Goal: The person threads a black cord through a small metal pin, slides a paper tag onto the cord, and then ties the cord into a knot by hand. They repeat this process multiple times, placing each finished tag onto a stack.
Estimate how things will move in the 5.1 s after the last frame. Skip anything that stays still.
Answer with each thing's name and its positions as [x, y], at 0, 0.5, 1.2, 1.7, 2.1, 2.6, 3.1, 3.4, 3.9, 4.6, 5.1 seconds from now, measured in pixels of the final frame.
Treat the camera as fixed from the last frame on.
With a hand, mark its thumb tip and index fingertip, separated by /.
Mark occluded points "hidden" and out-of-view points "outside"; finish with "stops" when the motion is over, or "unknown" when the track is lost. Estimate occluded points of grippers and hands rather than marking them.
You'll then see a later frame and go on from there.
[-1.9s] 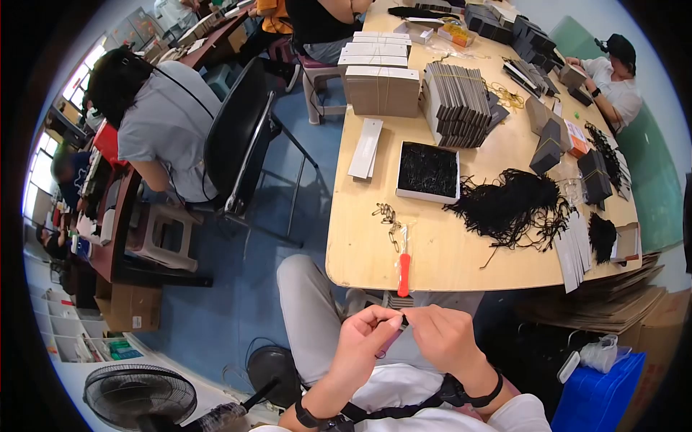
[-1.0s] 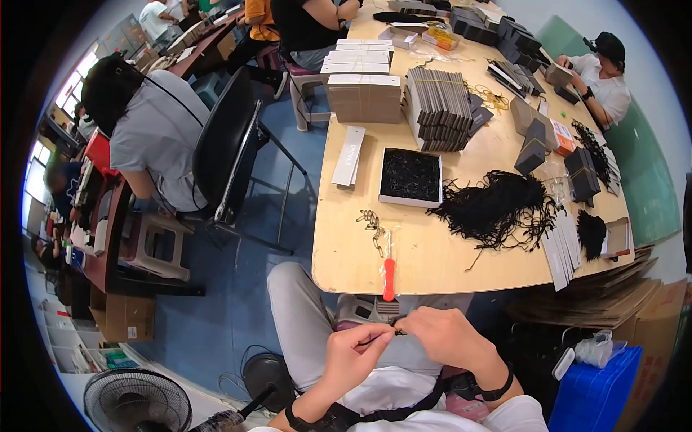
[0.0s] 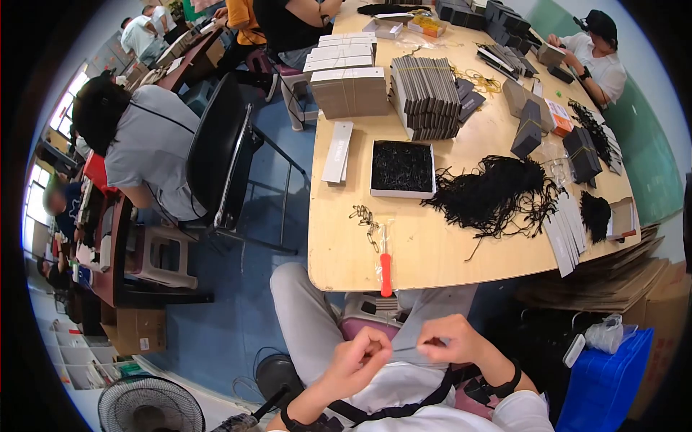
black cord with metal pin: [404, 349] [423, 317] [400, 328] [395, 328] [398, 328] [402, 346] [396, 344] [401, 352] [402, 345] [386, 339] [428, 304]
gray and black paper tag: hidden hidden hidden hidden hidden hidden hidden hidden [418, 356] [419, 358] [483, 321]
left hand: [390, 352]/[385, 345] [378, 329]/[380, 321] [376, 320]/[382, 313] [378, 329]/[377, 326] [386, 331]/[379, 326] [398, 358]/[395, 351] [394, 358]/[399, 350] [396, 358]/[412, 351] [393, 335]/[401, 328] [372, 327]/[376, 322] [391, 289]/[391, 286]
right hand: [423, 349]/[422, 348] [454, 310]/[456, 312] [412, 336]/[410, 333] [408, 333]/[409, 332] [408, 335]/[406, 335] [410, 348]/[414, 344] [416, 347]/[414, 336] [395, 376]/[387, 353] [399, 371]/[398, 350] [403, 366]/[391, 345] [494, 326]/[490, 326]

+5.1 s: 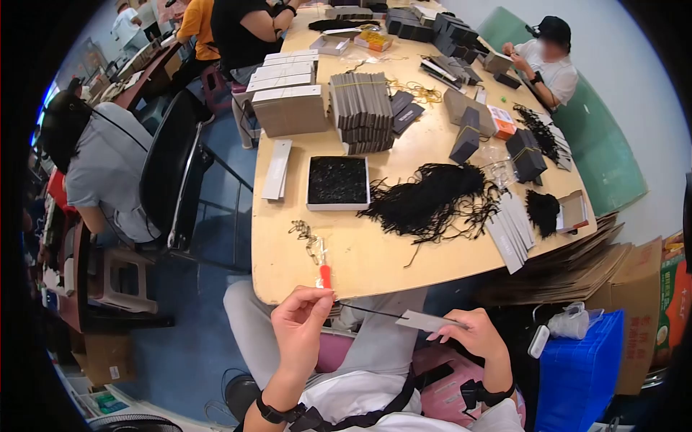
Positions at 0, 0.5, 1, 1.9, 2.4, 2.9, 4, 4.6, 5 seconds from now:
black cord with metal pin: [368, 310] [457, 241] hidden hidden hidden hidden hidden hidden hidden
gray and black paper tag: [428, 323] [499, 257] [503, 232] hidden hidden hidden hidden hidden hidden
black cord: [415, 255] [415, 255] [415, 255] [406, 263] [413, 265] [404, 268] [381, 293] [345, 329] [341, 340]
left hand: [328, 297]/[327, 294] [433, 286]/[432, 246] [398, 279]/[399, 263] [311, 265]/[308, 257] [330, 286]/[330, 283] [338, 300]/[335, 287] [334, 316]/[330, 315] [335, 324]/[340, 320] [338, 346]/[341, 343]
right hand: [441, 327]/[437, 327] [505, 267]/[510, 266] [498, 240]/[510, 227] [365, 298]/[365, 294] [361, 303]/[358, 284] [356, 302]/[356, 282] [448, 256]/[441, 253] [352, 339]/[356, 336] [365, 335]/[359, 321]

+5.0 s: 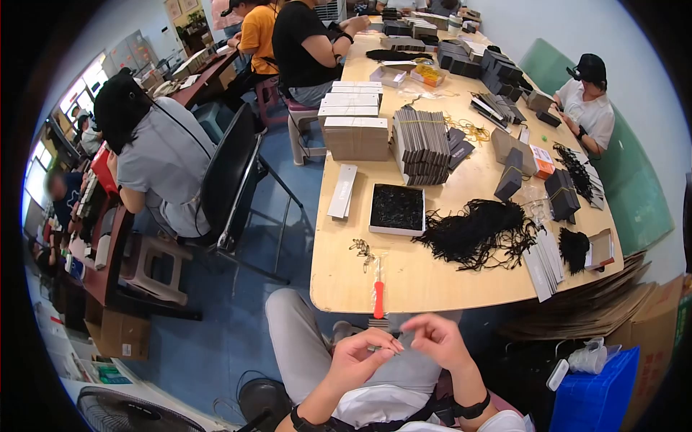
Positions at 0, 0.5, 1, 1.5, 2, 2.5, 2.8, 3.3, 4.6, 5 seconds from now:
black cord: [389, 347] [401, 354] [401, 369] [400, 357] [391, 345] [386, 359] [388, 345] [390, 355] [382, 339] [383, 340]
left hand: [387, 350]/[390, 348] [388, 345]/[390, 341] [401, 366]/[402, 363] [396, 360]/[400, 358] [380, 353]/[383, 350] [397, 365]/[397, 358] [382, 354]/[386, 348] [393, 365]/[392, 358] [384, 342]/[380, 338] [383, 343]/[380, 337]
right hand: [410, 344]/[406, 332] [415, 365]/[417, 358] [404, 373]/[407, 359] [400, 358]/[403, 353] [403, 342]/[406, 337] [398, 355]/[399, 350] [402, 344]/[406, 341] [398, 351]/[398, 348] [394, 341]/[399, 339] [395, 337]/[398, 335]

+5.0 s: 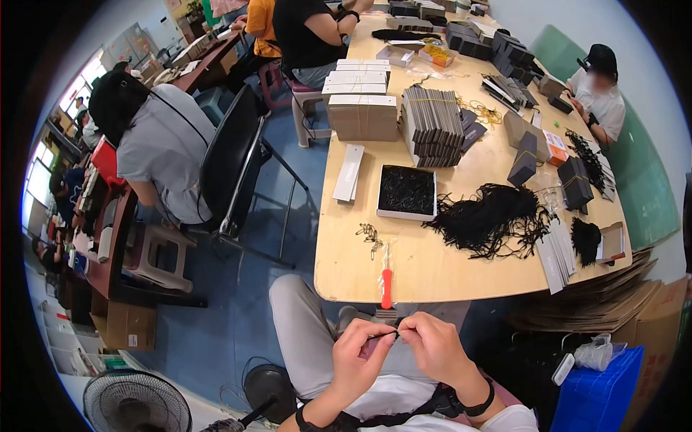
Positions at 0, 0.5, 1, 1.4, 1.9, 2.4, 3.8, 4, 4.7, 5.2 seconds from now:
black cord: [391, 334] [396, 335] [395, 335] [394, 336] [397, 341] [399, 355] [406, 341] [416, 333] [398, 333] [399, 337]
left hand: [391, 337]/[388, 331] [387, 336]/[395, 333] [389, 335]/[392, 331] [387, 335]/[390, 334] [386, 337]/[380, 328] [385, 351]/[379, 348] [352, 342]/[352, 326] [374, 340]/[368, 328] [377, 325]/[381, 321] [379, 337]/[377, 336]
right hand: [404, 331]/[407, 328] [402, 335]/[402, 328] [405, 336]/[402, 327] [402, 340]/[398, 327] [402, 343]/[404, 338] [412, 357]/[416, 354] [442, 344]/[444, 342] [448, 334]/[450, 334] [408, 338]/[409, 338] [407, 337]/[408, 337]

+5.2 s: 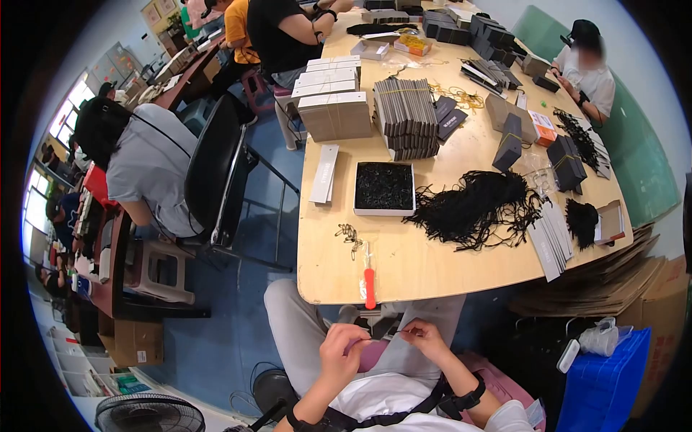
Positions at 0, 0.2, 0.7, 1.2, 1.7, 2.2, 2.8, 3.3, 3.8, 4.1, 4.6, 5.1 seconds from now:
black cord: [389, 336] [387, 338] [390, 337] [393, 345] [394, 355] [388, 375] [375, 333] [450, 313] hidden hidden hidden hidden
gray and black paper tag: hidden hidden hidden [376, 343] [380, 333] [399, 341] [425, 351] [494, 322] [548, 243] hidden hidden hidden
left hand: [366, 338]/[363, 337] [371, 343]/[366, 340] [372, 342]/[366, 338] [375, 349]/[369, 346] [392, 365]/[391, 360] [387, 367]/[389, 357] [344, 321]/[340, 318] [424, 332]/[424, 321] [426, 320]/[441, 309] [329, 320]/[331, 317] [352, 316]/[369, 314] [368, 336]/[366, 332]
right hand: [401, 335]/[402, 334] [398, 338]/[400, 336] [396, 339]/[398, 338] [409, 346]/[405, 341] [396, 356]/[399, 346] [390, 383]/[379, 372] [413, 366]/[419, 330] [495, 325]/[498, 314] [550, 252]/[558, 245] [431, 318]/[429, 308] [377, 339]/[386, 315] [385, 338]/[391, 333]

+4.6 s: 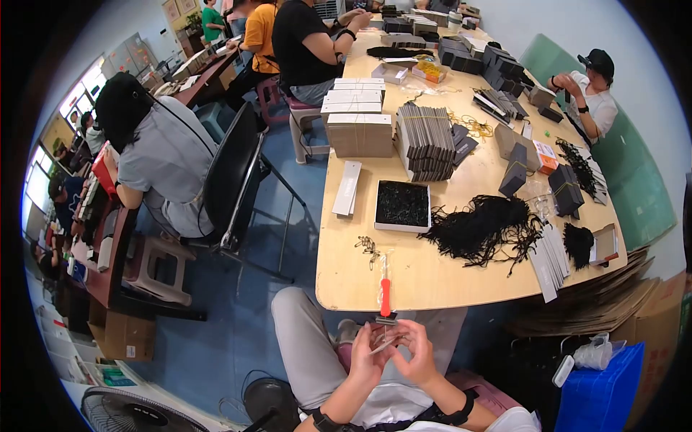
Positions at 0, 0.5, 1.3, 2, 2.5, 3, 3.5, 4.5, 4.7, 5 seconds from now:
black cord: hidden hidden hidden [457, 274] [434, 286] [435, 286] [435, 284] [434, 284] [436, 285] [444, 283]
bunch of small metal pins: [368, 247] [368, 247] [368, 247] [368, 247] [376, 254] [373, 262] [378, 260] [376, 268] stops
left hand: [365, 324]/[381, 322] [382, 341]/[379, 338] [375, 327]/[369, 324] [370, 268]/[364, 263] [375, 259]/[380, 242] [366, 281]/[367, 260] [373, 269]/[372, 248] [369, 257]/[366, 252] [363, 261]/[362, 257] [354, 238]/[352, 234]
right hand: [389, 345]/[400, 322] [395, 346]/[401, 341] [476, 290]/[480, 286] [466, 275]/[471, 272] [440, 286]/[442, 282] [440, 284]/[442, 282] [441, 283]/[443, 282] [441, 282]/[443, 280] [442, 281]/[444, 278] [447, 280]/[449, 278]

